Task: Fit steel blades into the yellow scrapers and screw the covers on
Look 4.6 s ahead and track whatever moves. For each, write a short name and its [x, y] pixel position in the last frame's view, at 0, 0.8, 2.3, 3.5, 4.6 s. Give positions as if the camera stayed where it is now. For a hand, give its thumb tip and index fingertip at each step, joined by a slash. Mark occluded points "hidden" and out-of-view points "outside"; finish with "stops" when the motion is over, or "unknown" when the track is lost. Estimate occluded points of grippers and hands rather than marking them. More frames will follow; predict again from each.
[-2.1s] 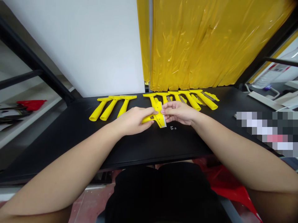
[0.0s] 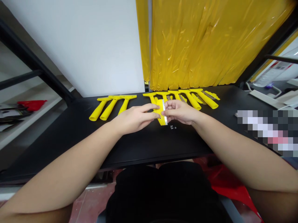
yellow scraper with steel blade: [157, 114] [156, 113] [156, 113] [159, 120] [157, 117]
small silver nut: [176, 128] [176, 128] [176, 128] [164, 111] hidden
left hand: [152, 119]/[159, 119] [152, 119]/[157, 120] [151, 120]/[158, 120] [157, 125]/[160, 124] [152, 123]/[159, 123]
right hand: [160, 117]/[165, 111] [161, 117]/[164, 112] [180, 126]/[178, 127] [163, 114]/[168, 110] [170, 116]/[172, 114]

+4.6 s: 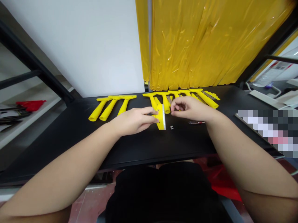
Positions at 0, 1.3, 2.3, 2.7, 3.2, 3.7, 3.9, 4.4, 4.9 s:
yellow scraper with steel blade: [157, 118] [155, 114] [157, 116] [157, 116] [157, 116] [157, 112] [137, 120] [137, 114] [138, 116]
small silver screw: hidden [167, 123] [167, 123] [167, 123] [167, 123] [167, 123] [167, 123] [164, 119] [161, 104]
left hand: [152, 123]/[158, 124] [152, 119]/[157, 120] [154, 122]/[159, 123] [154, 121]/[159, 123] [154, 121]/[160, 122] [153, 119]/[160, 118] [151, 109]/[150, 105] [146, 102]/[144, 97] [149, 104]/[145, 99]
right hand: [170, 116]/[172, 114] [159, 119]/[160, 118] [161, 125]/[160, 112] [160, 115]/[160, 112] [158, 115]/[163, 112] [164, 107]/[166, 109] [170, 122]/[168, 121] [167, 121]/[167, 122] [159, 107]/[161, 105]

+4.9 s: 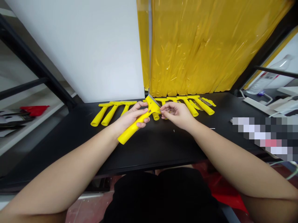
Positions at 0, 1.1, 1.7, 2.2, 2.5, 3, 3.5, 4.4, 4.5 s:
small screwdriver: [193, 129] [193, 129] [193, 129] [193, 129] [194, 126] [169, 95] [167, 101] [165, 106] [165, 105]
left hand: [150, 110]/[146, 105] [153, 112]/[149, 108] [155, 117]/[148, 109] [151, 114]/[144, 106] [149, 111]/[143, 104] [145, 108]/[139, 102] stops
right hand: [159, 114]/[160, 111] [160, 115]/[164, 109] [161, 116]/[164, 111] [178, 109]/[180, 106] [195, 129]/[194, 128] [172, 97]/[178, 92] [169, 104]/[174, 101] [167, 110]/[169, 109] [167, 109]/[168, 108]

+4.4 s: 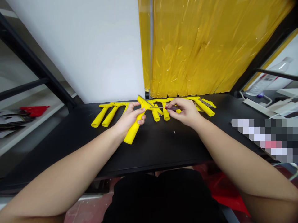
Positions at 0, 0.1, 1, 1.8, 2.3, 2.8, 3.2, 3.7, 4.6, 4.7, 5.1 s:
yellow scraper with steel blade: [138, 120] [138, 120] [138, 121] [139, 122] [139, 121] [139, 122] [139, 121] [140, 122] [144, 128] [144, 129] [145, 132]
small silver screw: [174, 132] [174, 132] [174, 132] [174, 132] [174, 132] [174, 132] [174, 132] [174, 132] [164, 115] [160, 112] [158, 115]
left hand: [146, 110]/[139, 104] [146, 110]/[139, 104] [148, 110]/[139, 104] [150, 111]/[142, 105] [150, 111]/[141, 105] [150, 111]/[142, 105] [149, 111]/[141, 104] [151, 111]/[143, 105] [157, 120]/[154, 115] [159, 121]/[156, 116] [162, 123]/[157, 117]
right hand: [168, 111]/[169, 110] [167, 110]/[168, 109] [165, 111]/[167, 108] [166, 108]/[168, 110] [165, 110]/[167, 109] [166, 108]/[168, 111] [165, 108]/[169, 113] [170, 115]/[172, 119] [165, 117]/[165, 114] [162, 118]/[161, 115] [159, 118]/[160, 117]

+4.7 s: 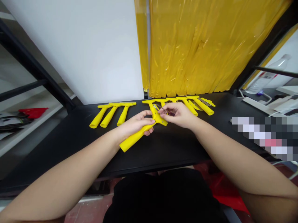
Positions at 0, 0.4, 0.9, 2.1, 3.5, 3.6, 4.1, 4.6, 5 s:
left hand: [158, 121]/[154, 116] [161, 123]/[156, 117] [162, 123]/[156, 117] [150, 114]/[146, 109] [151, 114]/[145, 107] stops
right hand: [161, 117]/[160, 115] [158, 117]/[159, 117] [157, 118]/[161, 113] [166, 115]/[169, 110] [169, 112]/[170, 111] [169, 112]/[170, 111] [168, 112]/[169, 111] [166, 113]/[169, 111] [165, 112]/[169, 110]

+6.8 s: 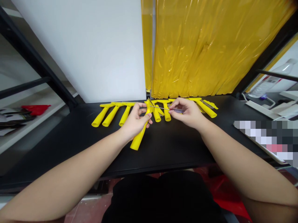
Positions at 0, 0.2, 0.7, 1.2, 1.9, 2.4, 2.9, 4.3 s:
yellow scraper with steel blade: [142, 126] [142, 126] [142, 126] [142, 124] [141, 124] [142, 124] [141, 124] [128, 116]
small screwdriver: [169, 109] [169, 109] [169, 108] [168, 111] [167, 109] [168, 109] [168, 109] [174, 105]
left hand: [153, 114]/[147, 108] [152, 114]/[147, 108] [152, 115]/[147, 108] [153, 114]/[147, 108] [151, 113]/[146, 107] [150, 113]/[147, 106] [151, 114]/[148, 105] [132, 103]/[126, 99]
right hand: [168, 113]/[172, 111] [168, 113]/[172, 110] [169, 112]/[171, 110] [165, 115]/[169, 110] [167, 108]/[170, 114] [167, 106]/[170, 116] [168, 106]/[170, 114] [174, 103]/[172, 111]

